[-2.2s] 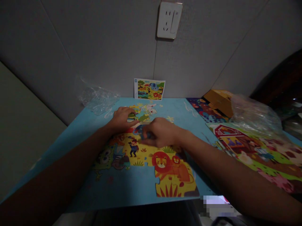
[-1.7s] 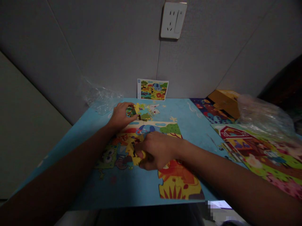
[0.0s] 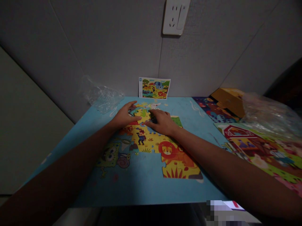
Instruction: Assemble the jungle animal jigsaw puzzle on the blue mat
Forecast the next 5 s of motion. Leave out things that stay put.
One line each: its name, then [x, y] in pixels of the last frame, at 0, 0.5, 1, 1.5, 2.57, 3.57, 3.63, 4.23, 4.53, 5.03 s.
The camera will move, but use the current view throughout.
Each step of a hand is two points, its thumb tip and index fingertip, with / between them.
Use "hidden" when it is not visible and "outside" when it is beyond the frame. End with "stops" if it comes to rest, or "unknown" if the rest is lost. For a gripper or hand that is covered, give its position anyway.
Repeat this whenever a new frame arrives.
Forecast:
yellow puzzle piece with grass: [143, 115] [143, 115] [148, 117] [149, 116] [147, 117] [148, 118] [148, 118] [148, 122] stops
left hand: [141, 118]/[135, 102] [143, 119]/[144, 105] [139, 117]/[142, 110] [139, 116]/[141, 113] [139, 117]/[140, 109] [137, 118]/[146, 112] [137, 119]/[146, 112] [137, 119]/[145, 110] [140, 119]/[144, 107] [134, 106]/[137, 105]
right hand: [145, 122]/[148, 111] [147, 123]/[146, 108] [148, 121]/[147, 114] [152, 120]/[151, 113] [153, 115]/[153, 104] unknown

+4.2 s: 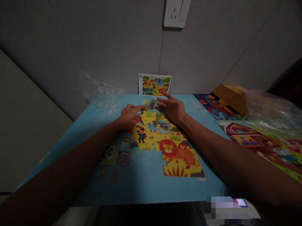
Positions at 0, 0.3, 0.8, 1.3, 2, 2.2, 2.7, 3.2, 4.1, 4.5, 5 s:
yellow and orange puzzle piece: hidden hidden hidden hidden hidden [142, 114] [142, 115] [129, 127] [127, 129] stops
left hand: [137, 117]/[146, 107] [140, 117]/[144, 105] [134, 104]/[137, 102] [136, 117]/[140, 111] [143, 123]/[144, 110] [147, 123]/[147, 107] [140, 115]/[141, 111] [126, 135]/[122, 132] [124, 137]/[113, 135] [130, 134]/[119, 129] [120, 107]/[117, 108]
right hand: [165, 101]/[161, 93] [155, 116]/[148, 98] [146, 126]/[147, 109] [156, 116]/[153, 107] [162, 111]/[158, 108] [149, 112]/[149, 105] [154, 113]/[149, 107] stops

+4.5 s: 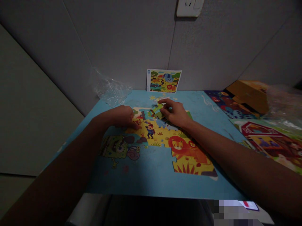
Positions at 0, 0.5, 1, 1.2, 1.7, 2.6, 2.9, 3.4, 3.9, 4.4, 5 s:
green and sky-blue puzzle piece: [158, 110] [158, 110] [155, 107] [155, 107] [154, 107] [146, 113] [156, 104] [167, 111] [171, 107] [168, 107] [171, 101]
yellow and blue pond puzzle piece: hidden hidden hidden hidden hidden hidden hidden hidden hidden [154, 109] [153, 101]
left hand: [138, 129]/[128, 124] [129, 102]/[125, 103] [152, 110]/[155, 100] [150, 109]/[154, 100] [150, 111]/[153, 101] [138, 108]/[143, 107] [154, 115]/[153, 101] [147, 104]/[150, 99] [147, 110]/[148, 109] [153, 108]/[156, 101] [145, 101]/[143, 101]
right hand: [162, 110]/[157, 104] [162, 110]/[158, 104] [159, 107]/[159, 107] [161, 107]/[162, 111] [160, 109]/[157, 103] [167, 113]/[169, 111] [171, 101]/[175, 101] [170, 114]/[171, 109] [169, 111]/[173, 104] [161, 109]/[167, 106] [168, 102]/[175, 96]

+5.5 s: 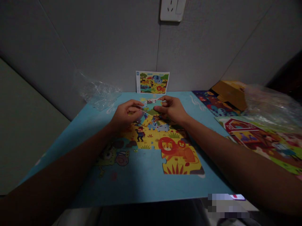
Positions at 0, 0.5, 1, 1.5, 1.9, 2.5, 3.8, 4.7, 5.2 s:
green and sky-blue puzzle piece: [152, 107] [155, 107] [149, 115] [142, 118] stops
puzzle piece with tree pattern: hidden hidden hidden [133, 113] [134, 112] [135, 114] [118, 118] [115, 121] [114, 122]
yellow and blue pond puzzle piece: [146, 113] [136, 112] hidden hidden hidden hidden [130, 115] stops
left hand: [143, 113]/[141, 108] [131, 113]/[134, 107] [137, 110]/[140, 103] [138, 113]/[140, 108] [138, 113]/[140, 108] [139, 114]/[142, 110] [118, 118]/[114, 120] [117, 122]/[104, 124] [116, 123]/[99, 124]
right hand: [152, 108]/[158, 103] [156, 101]/[161, 105] [155, 121]/[157, 113] [152, 123]/[164, 119] [163, 136]/[163, 123] [166, 140]/[171, 128] [154, 106]/[155, 107] stops

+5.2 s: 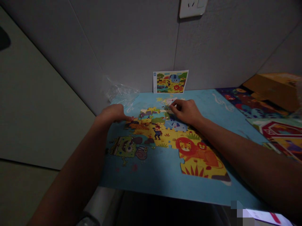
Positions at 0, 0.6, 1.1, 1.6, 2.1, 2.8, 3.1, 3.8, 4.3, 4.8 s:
yellow and blue pond puzzle piece: [148, 114] [148, 114] [148, 114] [148, 114] [146, 114] [156, 110] [160, 112] [159, 113] [152, 117] [155, 118]
left hand: [135, 121]/[121, 121] [137, 126]/[124, 124] [137, 121]/[123, 121] [151, 123]/[147, 113] [149, 115]/[148, 112] [157, 108]/[150, 109] [158, 112]/[154, 112] [156, 112]/[154, 109] [150, 114]/[149, 115] [155, 115]/[156, 110]
right hand: [171, 106]/[171, 108] [171, 106]/[171, 108] [171, 106]/[170, 109] [159, 124]/[158, 112] [160, 124]/[159, 113] [159, 117]/[163, 115] [164, 108]/[163, 109] [162, 111]/[166, 115] [162, 111]/[163, 116] [161, 117]/[166, 121]

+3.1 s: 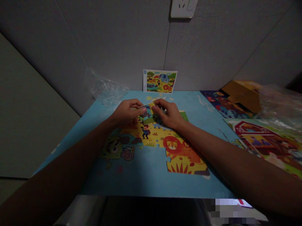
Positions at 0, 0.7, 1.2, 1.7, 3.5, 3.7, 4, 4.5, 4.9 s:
yellow and blue pond puzzle piece: [149, 110] [147, 112] [140, 116] [143, 118] [117, 139] stops
left hand: [146, 110]/[143, 111] [145, 111]/[143, 107] [138, 113]/[137, 114] [143, 114]/[145, 109] [116, 140]/[107, 134] [115, 142]/[109, 137] [116, 142]/[111, 136] [117, 142]/[119, 131] [117, 141]/[120, 130]
right hand: [152, 107]/[152, 108] [150, 110]/[155, 115] [151, 110]/[152, 115] [150, 116]/[154, 120] [150, 115]/[151, 119] stops

